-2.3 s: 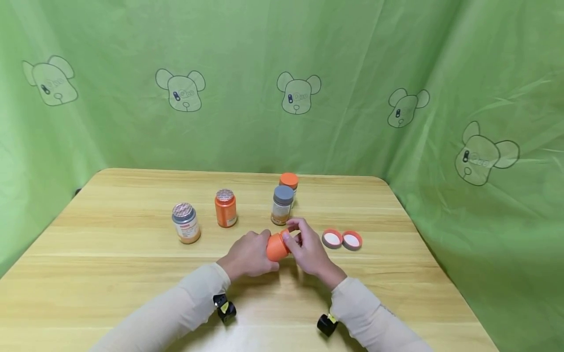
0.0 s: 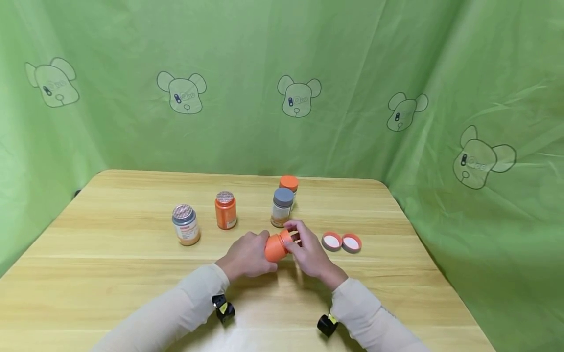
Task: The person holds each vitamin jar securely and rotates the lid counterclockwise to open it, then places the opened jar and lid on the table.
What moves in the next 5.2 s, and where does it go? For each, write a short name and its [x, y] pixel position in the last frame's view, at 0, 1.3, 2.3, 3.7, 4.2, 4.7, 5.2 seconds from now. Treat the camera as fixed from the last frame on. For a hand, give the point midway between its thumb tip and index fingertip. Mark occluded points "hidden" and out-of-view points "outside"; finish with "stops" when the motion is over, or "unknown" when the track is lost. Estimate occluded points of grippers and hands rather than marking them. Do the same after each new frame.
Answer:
orange lid: [287, 239] [288, 240] [291, 240] [290, 240] [290, 240] [293, 237] [307, 235]
right hand: [298, 231] [297, 231] [299, 229] [296, 232] [298, 231] [299, 230] [311, 233]

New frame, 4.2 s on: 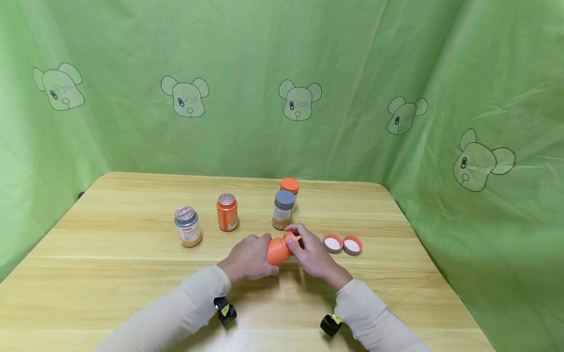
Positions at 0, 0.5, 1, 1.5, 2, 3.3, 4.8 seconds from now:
plain orange jar: [277, 252] [275, 252] [265, 246] [246, 238] [233, 234] [223, 229] [219, 226]
orange lid: [291, 242] [294, 239] [307, 237] [338, 235] [365, 238] [372, 249] [365, 247]
left hand: [287, 257] [285, 257] [277, 250] [265, 242] [254, 237] [243, 233] [240, 231]
right hand: [299, 233] [300, 231] [311, 234] [347, 232] [377, 241] [380, 247] [373, 246]

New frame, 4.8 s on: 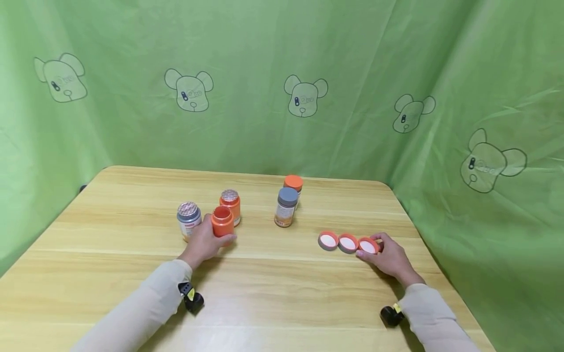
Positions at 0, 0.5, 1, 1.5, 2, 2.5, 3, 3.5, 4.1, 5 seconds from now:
gray jar with white label: [285, 212] [285, 212] [285, 212] [285, 212] [285, 212] [285, 212] [284, 212] [287, 222] [287, 237] [272, 244]
gray lid: [288, 196] [288, 196] [288, 196] [288, 196] [288, 196] [288, 196] [287, 197] [291, 204] [292, 218] [283, 232]
left hand: [242, 228] [243, 225] [243, 219] [247, 203] [273, 204] [280, 224] [276, 226] [277, 228] [281, 231] [291, 241]
right hand: [376, 245] [377, 244] [381, 239] [377, 220] [345, 207] [314, 204] [301, 201] [303, 207] [300, 216] [290, 228]

